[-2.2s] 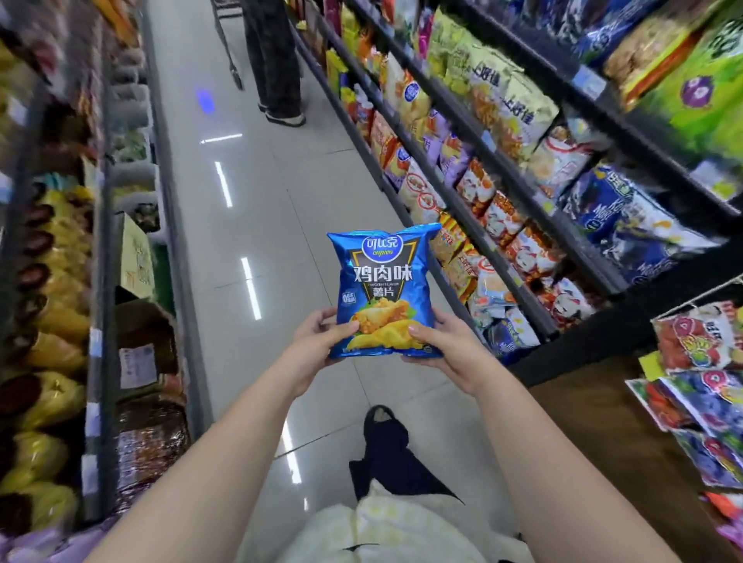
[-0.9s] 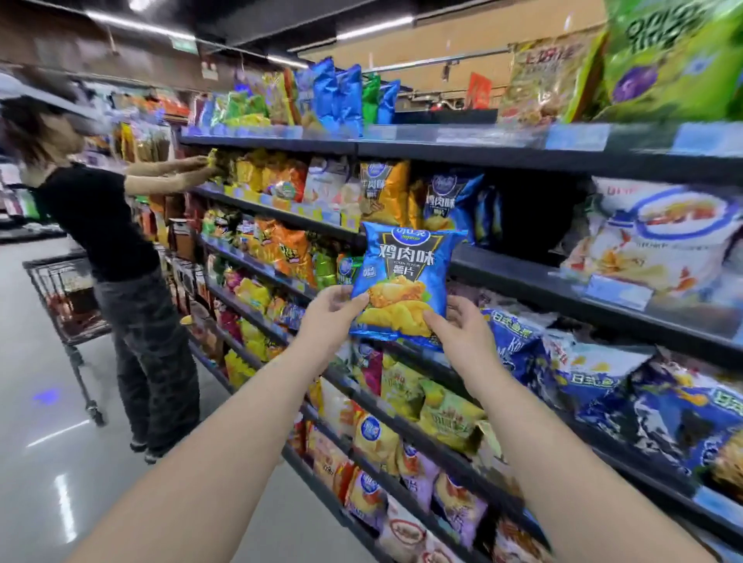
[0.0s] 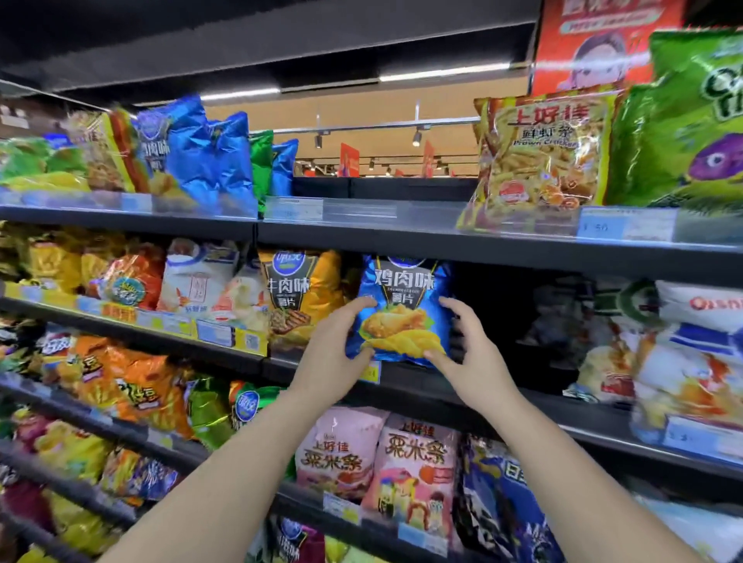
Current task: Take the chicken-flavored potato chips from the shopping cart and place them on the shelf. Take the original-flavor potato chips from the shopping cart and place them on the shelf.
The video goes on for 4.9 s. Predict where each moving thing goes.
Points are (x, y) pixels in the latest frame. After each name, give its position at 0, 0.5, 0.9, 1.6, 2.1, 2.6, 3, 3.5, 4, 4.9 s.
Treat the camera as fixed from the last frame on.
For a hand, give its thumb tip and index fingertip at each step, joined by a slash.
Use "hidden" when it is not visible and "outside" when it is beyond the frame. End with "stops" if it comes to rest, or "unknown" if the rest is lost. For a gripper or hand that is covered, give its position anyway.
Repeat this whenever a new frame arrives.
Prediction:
left hand: (373, 349)/(376, 302) (368, 339)/(378, 295) (374, 347)/(369, 326) (464, 429)/(482, 397) outside unknown
right hand: (422, 351)/(436, 300) (421, 346)/(438, 298) (415, 358)/(424, 325) (516, 454)/(518, 421) outside unknown

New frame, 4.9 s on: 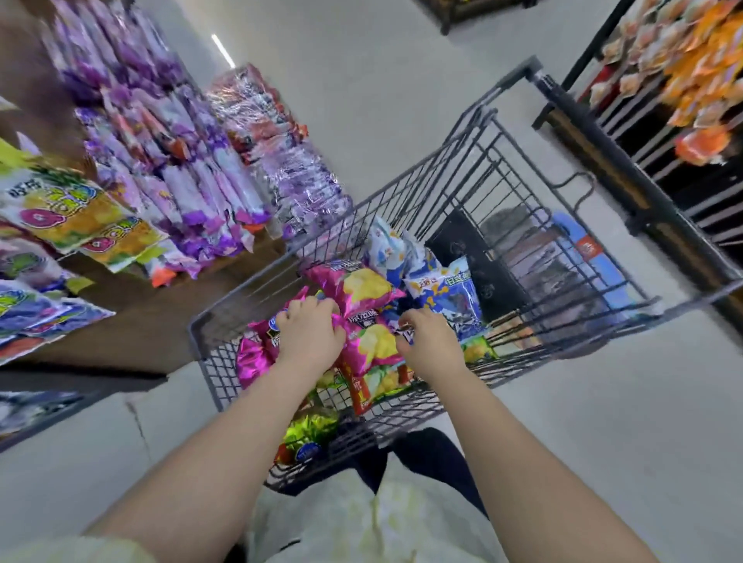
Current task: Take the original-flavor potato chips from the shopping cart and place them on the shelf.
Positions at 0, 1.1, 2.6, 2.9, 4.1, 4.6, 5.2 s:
pink original-flavor chip bag: (354, 286) (363, 309) outside hidden hidden hidden hidden
left hand: (338, 324)/(335, 311) (361, 341)/(348, 336) outside unknown
right hand: (398, 337)/(403, 324) (388, 294)/(394, 307) outside unknown

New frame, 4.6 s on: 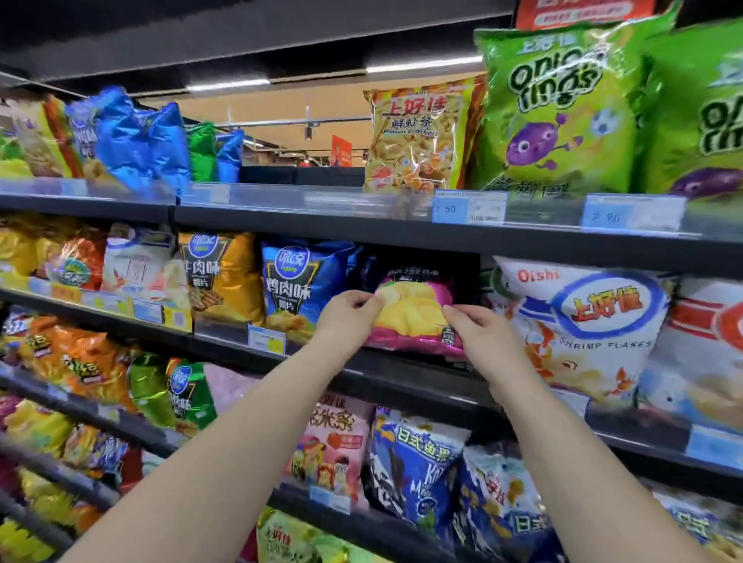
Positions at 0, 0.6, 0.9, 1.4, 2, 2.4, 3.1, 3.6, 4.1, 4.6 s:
pink original-flavor chip bag: (412, 309) (407, 295) (407, 301) (412, 294) (404, 297) (409, 290) (407, 287) (414, 288) (412, 287) (402, 285)
left hand: (380, 291)/(380, 298) (386, 314)/(378, 298) (384, 314)/(380, 296) (391, 331)/(393, 319) (387, 330)/(387, 335) stops
right hand: (448, 301)/(447, 299) (424, 340)/(443, 309) (408, 333)/(445, 305) (419, 327)/(445, 287) (419, 325)/(442, 294) (418, 311)/(455, 282) (418, 304)/(430, 293) (425, 297)/(434, 293) (434, 290)/(446, 300) (427, 282)/(443, 256)

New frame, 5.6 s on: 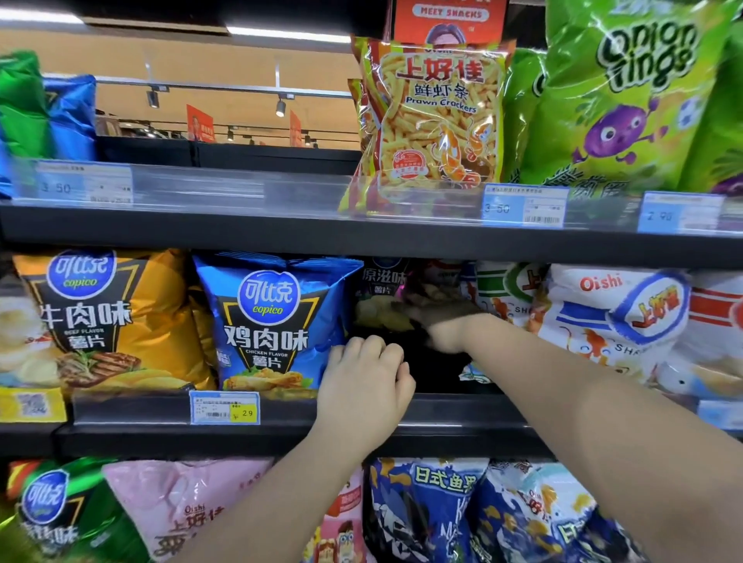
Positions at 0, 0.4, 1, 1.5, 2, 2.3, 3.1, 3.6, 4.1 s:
left hand: (401, 366)/(392, 373) (436, 360)/(430, 335) outside unknown
right hand: (422, 340)/(393, 301) (468, 362)/(451, 338) outside unknown

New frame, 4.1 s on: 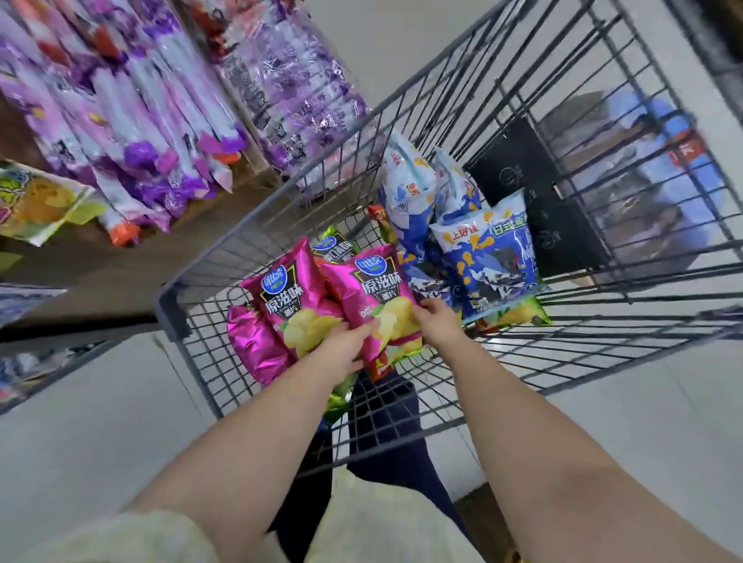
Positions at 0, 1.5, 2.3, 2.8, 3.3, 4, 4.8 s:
pink original-flavor chip bag: (377, 305) outside hidden hidden hidden hidden hidden
left hand: (382, 322)/(371, 327) outside unknown
right hand: (414, 306)/(420, 305) outside unknown

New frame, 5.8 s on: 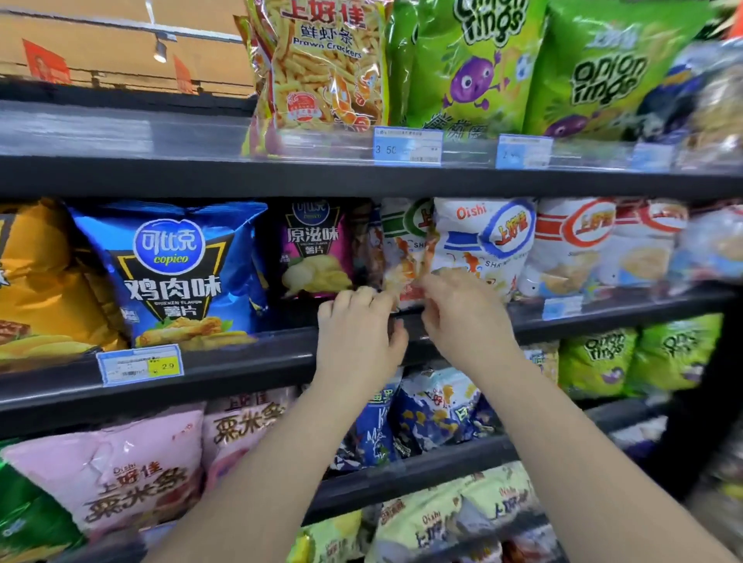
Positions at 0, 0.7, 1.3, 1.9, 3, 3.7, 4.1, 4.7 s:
left hand: (397, 322)/(390, 307) outside outside outside outside outside outside outside
right hand: (431, 311)/(422, 293) outside outside outside outside outside outside outside

